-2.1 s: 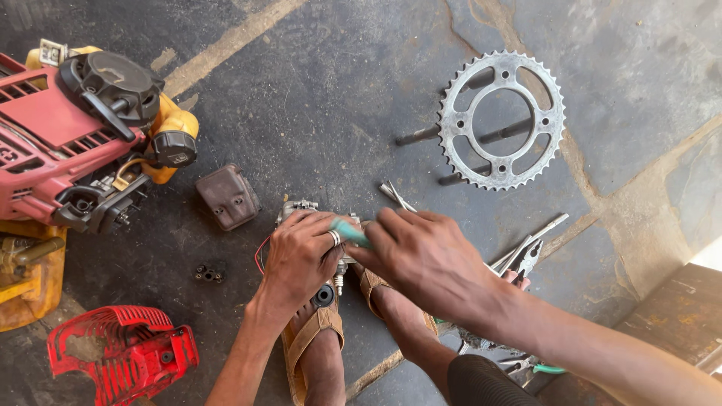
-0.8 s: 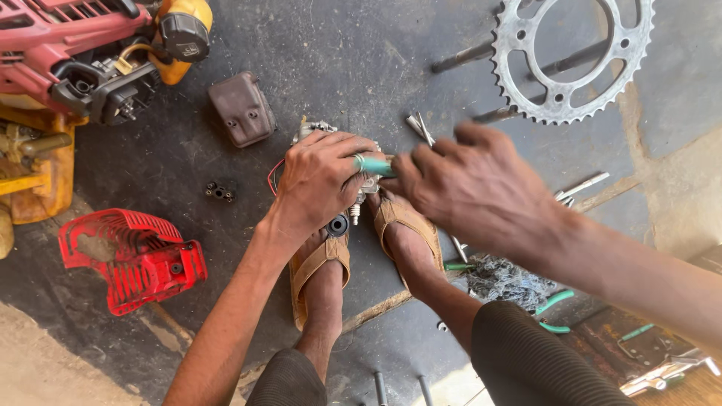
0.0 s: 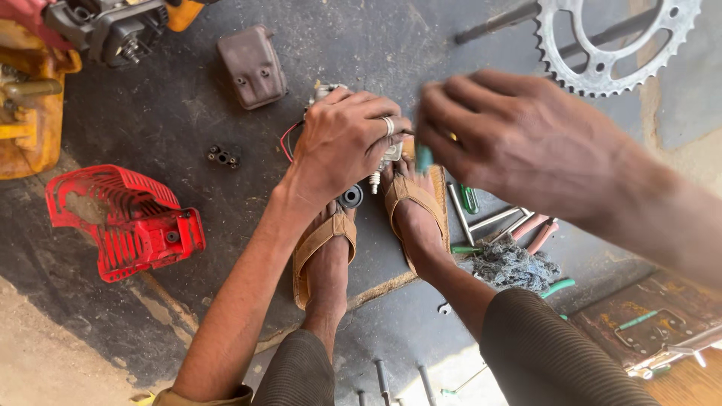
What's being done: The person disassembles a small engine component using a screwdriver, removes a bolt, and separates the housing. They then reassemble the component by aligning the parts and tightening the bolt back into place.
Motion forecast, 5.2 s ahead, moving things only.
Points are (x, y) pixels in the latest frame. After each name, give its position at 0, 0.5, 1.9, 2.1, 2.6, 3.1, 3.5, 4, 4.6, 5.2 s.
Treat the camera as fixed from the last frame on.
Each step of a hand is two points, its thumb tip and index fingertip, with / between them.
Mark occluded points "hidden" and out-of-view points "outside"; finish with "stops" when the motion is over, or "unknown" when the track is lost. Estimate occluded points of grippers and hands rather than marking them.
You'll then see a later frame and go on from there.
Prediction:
teal T-handle screwdriver: (423, 149) (409, 119) (408, 131) (425, 134) (412, 131) (403, 146) (406, 136) (411, 123) (414, 128) (404, 123)
right hand: (432, 138)/(428, 101) (436, 142)/(448, 119) (405, 136)/(445, 126) (435, 138)/(464, 137) (410, 112)/(455, 128) (418, 132)/(427, 114) (461, 146)/(410, 118) (426, 124)/(436, 123) (440, 133)/(411, 96) (433, 133)/(409, 104)

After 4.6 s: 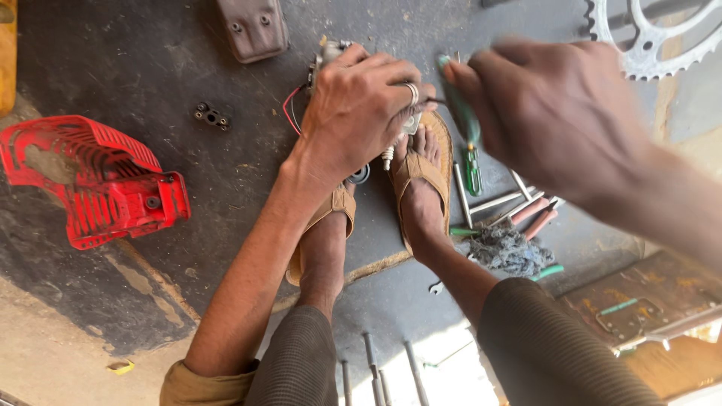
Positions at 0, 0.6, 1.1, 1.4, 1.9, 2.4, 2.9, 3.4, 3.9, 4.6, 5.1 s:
teal T-handle screwdriver: (458, 104) (448, 98) (438, 104) (432, 108) (453, 111) (444, 126) (432, 105) (428, 100) (450, 127) (488, 118) (450, 129)
left hand: (417, 101)/(415, 99) (411, 99)/(414, 99) (411, 98)/(415, 94) (411, 100)/(421, 97) (407, 98)/(420, 101) (407, 99)/(412, 101) (410, 95)/(404, 106) (407, 107)/(400, 82) (400, 112)/(402, 104) (417, 108)/(425, 94) (412, 103)/(410, 105)
right hand: (488, 113)/(460, 66) (481, 113)/(456, 75) (510, 110)/(447, 84) (455, 104)/(482, 91) (505, 132)/(454, 90) (477, 102)/(447, 78) (408, 106)/(415, 80) (376, 112)/(370, 113) (473, 6)/outside (437, 22)/(423, 30) (420, 104)/(409, 109)

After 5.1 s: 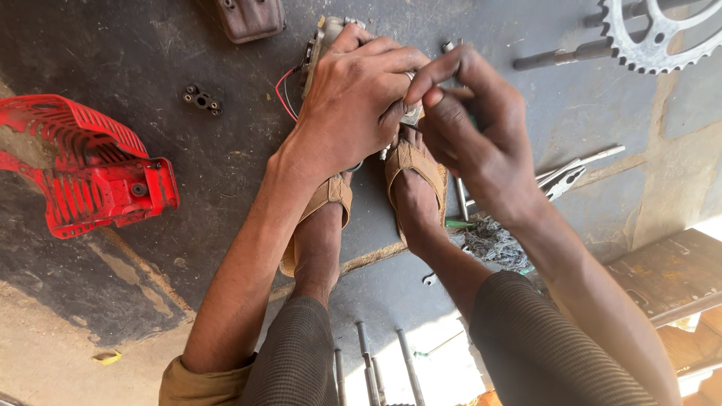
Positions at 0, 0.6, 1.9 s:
teal T-handle screwdriver: (460, 122) (433, 142) (449, 139)
left hand: (417, 94)/(415, 97) (406, 126)/(418, 95) (424, 133)/(425, 130)
right hand: (430, 95)/(417, 100) (428, 144)/(418, 126) (472, 160)/(482, 122)

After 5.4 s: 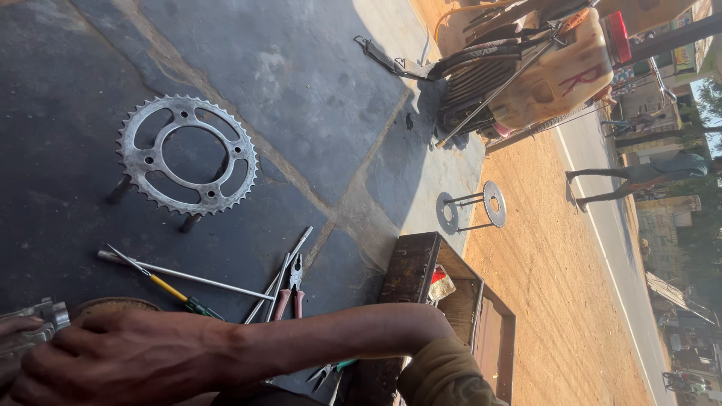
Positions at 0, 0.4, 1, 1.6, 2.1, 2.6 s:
teal T-handle screwdriver: hidden (31, 405) (32, 348) (4, 327) (12, 386) (11, 393)
small metal engine block with red wire: (25, 338) outside outside outside outside outside
left hand: (63, 382)/(69, 356) (43, 387)/(51, 361) (41, 357)/(38, 343) (39, 353)/(36, 343) (42, 349)/(34, 341) (33, 355)/(28, 346)
right hand: (53, 399)/(19, 369) (76, 384)/(47, 362) (73, 381)/(73, 350) (39, 389)/(9, 360) (45, 380)/(22, 351) (39, 386)/(40, 353)

